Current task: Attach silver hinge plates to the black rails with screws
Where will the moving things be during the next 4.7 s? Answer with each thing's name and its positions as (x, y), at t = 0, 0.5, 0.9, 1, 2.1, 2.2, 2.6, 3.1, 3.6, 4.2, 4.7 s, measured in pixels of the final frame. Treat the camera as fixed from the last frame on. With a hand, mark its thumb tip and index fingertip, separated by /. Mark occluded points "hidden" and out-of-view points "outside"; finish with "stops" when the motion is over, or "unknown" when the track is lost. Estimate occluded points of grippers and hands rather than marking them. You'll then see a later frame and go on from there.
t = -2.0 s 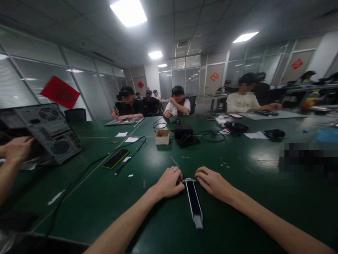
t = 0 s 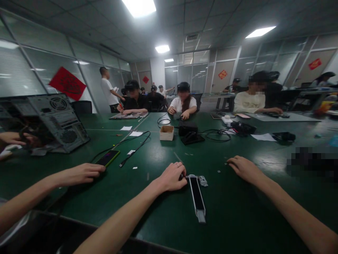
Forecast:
right hand: (230, 164)/(227, 163) (229, 160)/(225, 160) (211, 168)/(208, 173) (210, 170)/(207, 174) (203, 180)/(200, 179) (203, 180)/(200, 179) (203, 178)/(199, 176) stops

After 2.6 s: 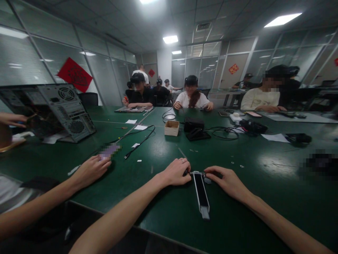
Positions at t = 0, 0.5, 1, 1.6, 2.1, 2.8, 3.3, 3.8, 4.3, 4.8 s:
left hand: (190, 175)/(189, 173) (190, 175)/(189, 173) (190, 175)/(189, 173) (190, 174)/(189, 173) (189, 174)/(189, 173) (189, 174)/(189, 173) (190, 174)/(190, 174) (191, 175)/(190, 174) (192, 171)/(191, 168) (200, 178)/(201, 176)
right hand: (208, 174)/(203, 173) (209, 175)/(205, 174) (208, 175)/(205, 175) (207, 174)/(205, 174) (207, 174)/(204, 173) (230, 162)/(226, 161) (240, 165)/(240, 168) (234, 165)/(235, 167) (224, 164)/(224, 166) (209, 177)/(205, 179)

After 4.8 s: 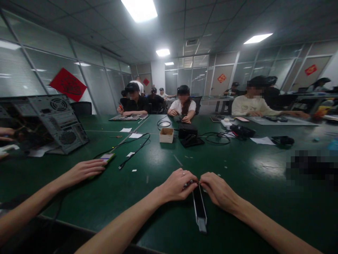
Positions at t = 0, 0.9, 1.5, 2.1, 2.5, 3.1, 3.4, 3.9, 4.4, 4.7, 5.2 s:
left hand: (195, 186)/(197, 183) (188, 182)/(189, 179) (186, 187)/(186, 183) (188, 184)/(188, 184) stops
right hand: (203, 183)/(200, 186) (205, 179)/(202, 178) (206, 184)/(203, 185) (205, 185)/(203, 186) (205, 185)/(203, 186) (205, 182)/(202, 182) (217, 171)/(213, 167) (226, 171)/(222, 170) (212, 178)/(208, 175) (206, 183)/(202, 181) (205, 184)/(203, 182)

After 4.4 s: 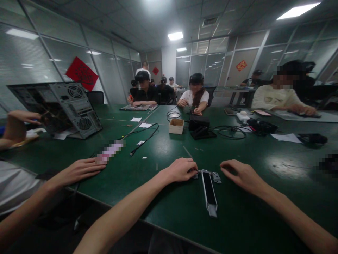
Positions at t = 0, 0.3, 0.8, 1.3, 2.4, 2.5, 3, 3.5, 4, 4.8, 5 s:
right hand: (223, 170)/(219, 168) (216, 175)/(212, 173) stops

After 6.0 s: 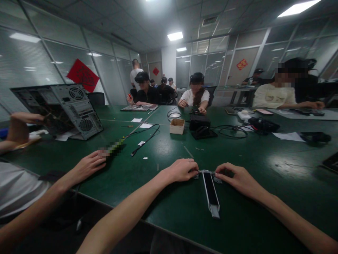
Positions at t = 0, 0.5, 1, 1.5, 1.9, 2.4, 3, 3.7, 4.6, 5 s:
right hand: (216, 175)/(215, 174) (218, 175)/(216, 173) (218, 173)/(215, 173) (218, 175)/(215, 173) (218, 174)/(214, 172) (217, 172)/(214, 173) (217, 173)/(216, 172) (217, 172)/(215, 173) (232, 163)/(227, 162) (234, 168)/(231, 167)

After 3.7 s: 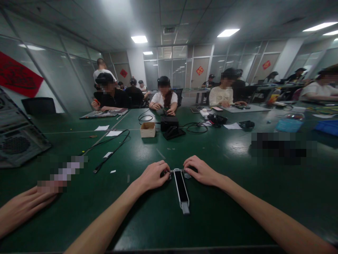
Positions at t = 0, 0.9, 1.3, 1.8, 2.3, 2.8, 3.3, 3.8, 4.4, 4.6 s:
left hand: (168, 174)/(169, 173) (168, 173)/(169, 173) (167, 172)/(168, 172) (176, 172)/(177, 171) (168, 171)/(168, 170) (169, 173)/(169, 174) stops
right hand: (186, 170)/(185, 171) (196, 158)/(193, 158) (199, 162)/(197, 162) (181, 173)/(177, 173) (183, 169)/(181, 168) (186, 171)/(185, 170) stops

